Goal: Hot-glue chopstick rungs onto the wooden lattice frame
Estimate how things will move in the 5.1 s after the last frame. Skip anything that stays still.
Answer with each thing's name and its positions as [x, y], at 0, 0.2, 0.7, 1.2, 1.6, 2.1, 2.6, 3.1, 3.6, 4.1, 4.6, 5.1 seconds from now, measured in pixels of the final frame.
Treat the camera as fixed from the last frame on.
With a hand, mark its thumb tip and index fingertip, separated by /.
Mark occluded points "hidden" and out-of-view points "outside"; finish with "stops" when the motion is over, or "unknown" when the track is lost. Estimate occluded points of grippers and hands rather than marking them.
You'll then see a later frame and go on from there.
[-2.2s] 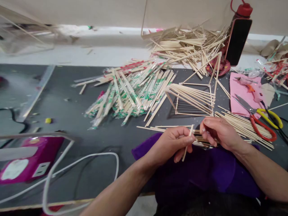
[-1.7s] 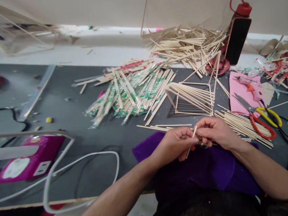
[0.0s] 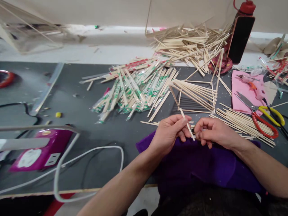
left hand: [192, 119]/[190, 121] [193, 119]/[190, 121] [193, 123]/[192, 126] [191, 126]/[192, 128] [182, 128]/[188, 124] [187, 119]/[190, 118] [190, 123]/[194, 123] [192, 123]/[193, 125] [192, 123]/[194, 122] [193, 123]/[193, 122] [196, 127]/[198, 127] [195, 127]/[195, 131]
right hand: [198, 138]/[196, 134] [195, 137]/[194, 140] [200, 133]/[199, 139] [201, 141]/[197, 141] [200, 130]/[200, 130] [209, 123]/[207, 123] [251, 61]/[248, 55] [239, 79]/[234, 80] [196, 139]/[202, 143] [195, 137]/[207, 144] [197, 135]/[202, 136] [200, 133]/[202, 142]

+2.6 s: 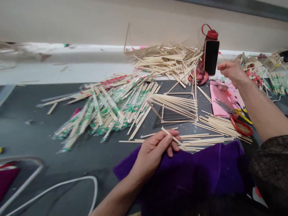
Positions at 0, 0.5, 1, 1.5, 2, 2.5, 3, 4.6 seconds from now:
short wooden chopstick: [172, 137] [173, 139] [173, 137] [173, 135] [176, 137] [174, 140] [175, 143] [177, 139]
left hand: [172, 135]/[178, 134] [174, 135]/[176, 136] [175, 135]/[178, 133] [175, 135]/[177, 133] [179, 138]/[182, 138] [178, 138]/[179, 142] [174, 143]/[181, 144] [167, 141]/[174, 136]
right hand: [222, 72]/[219, 68] [209, 90]/[205, 91] [181, 150]/[187, 153] [180, 149]/[193, 153] [181, 146]/[186, 146] [184, 144]/[187, 152] [190, 137]/[193, 142] [187, 140]/[185, 142]

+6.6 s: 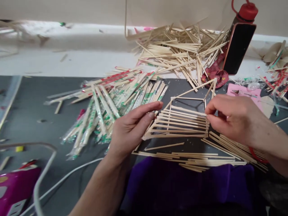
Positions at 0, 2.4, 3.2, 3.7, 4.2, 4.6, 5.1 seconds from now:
short wooden chopstick: [184, 110] [185, 114] [179, 107] [186, 117] hidden hidden hidden
wooden chopstick with glue residue: [165, 146] [165, 146] [165, 146] [165, 146] [165, 146] [170, 150] [157, 160]
left hand: [155, 113]/[159, 105] [169, 112]/[165, 104] [164, 114]/[165, 105] [141, 112]/[143, 100] [143, 183]/[151, 178] [187, 188]/[192, 183] [160, 161]/[162, 156]

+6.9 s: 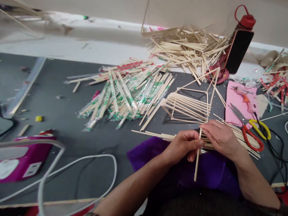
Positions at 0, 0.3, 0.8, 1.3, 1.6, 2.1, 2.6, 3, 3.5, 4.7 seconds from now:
wooden chopstick with glue residue: [198, 155] [198, 156] [196, 156] [192, 153] [185, 151] [193, 146] [194, 150] [196, 139] [193, 152] [194, 152]
left hand: [207, 142]/[199, 147] [207, 142]/[199, 147] [207, 143]/[198, 149] [204, 139]/[201, 145] [197, 144]/[194, 152] [189, 150]/[185, 157] [192, 153]/[191, 159] [195, 141]/[199, 144] [203, 146]/[199, 149] [201, 139]/[200, 144]
right hand: [205, 131]/[200, 133] [205, 132]/[202, 136] [206, 130]/[199, 128] [208, 131]/[207, 136] [206, 137]/[206, 142] [201, 143]/[201, 147] [203, 147]/[203, 153] [205, 131]/[201, 137] [203, 135]/[203, 136] [218, 132]/[217, 141]

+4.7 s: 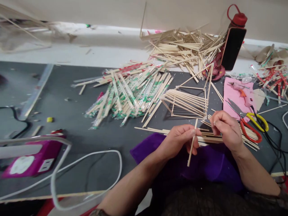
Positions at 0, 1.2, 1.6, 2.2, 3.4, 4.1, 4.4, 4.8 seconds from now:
left hand: [199, 130]/[199, 136] [203, 135]/[199, 139] [203, 135]/[199, 139] [205, 139]/[198, 140] [203, 140]/[195, 143] [205, 138]/[199, 146] [205, 138]/[199, 142] [205, 139]/[198, 141]
right hand: [214, 123]/[214, 131] [243, 68]/[239, 66] [256, 59]/[249, 55] [205, 131]/[205, 129] [202, 132]/[201, 137] [203, 131]/[201, 134] stops

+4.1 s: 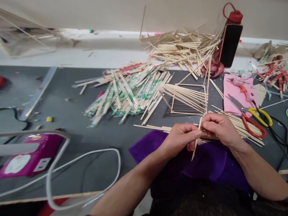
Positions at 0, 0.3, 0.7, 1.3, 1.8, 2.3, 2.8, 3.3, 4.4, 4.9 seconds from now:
wooden chopstick with glue residue: [197, 139] [196, 139] [197, 138] [191, 133] [193, 135] [190, 128] [188, 118] [190, 122] [187, 119] [195, 96]
left hand: [205, 131]/[199, 141] [205, 131]/[199, 137] [205, 133]/[198, 136] [196, 127]/[195, 133] [197, 123]/[199, 128] [193, 118]/[190, 124] [199, 125]/[194, 124] [201, 129]/[195, 129] [198, 126]/[196, 124] [176, 125]/[176, 123]
right hand: [202, 125]/[201, 129] [199, 125]/[200, 128] [202, 125]/[202, 128] [204, 125]/[205, 127] [201, 123]/[202, 129] [199, 139]/[200, 146] [196, 137]/[198, 140] [201, 136]/[200, 139] [197, 132]/[199, 135] [215, 105]/[213, 110]

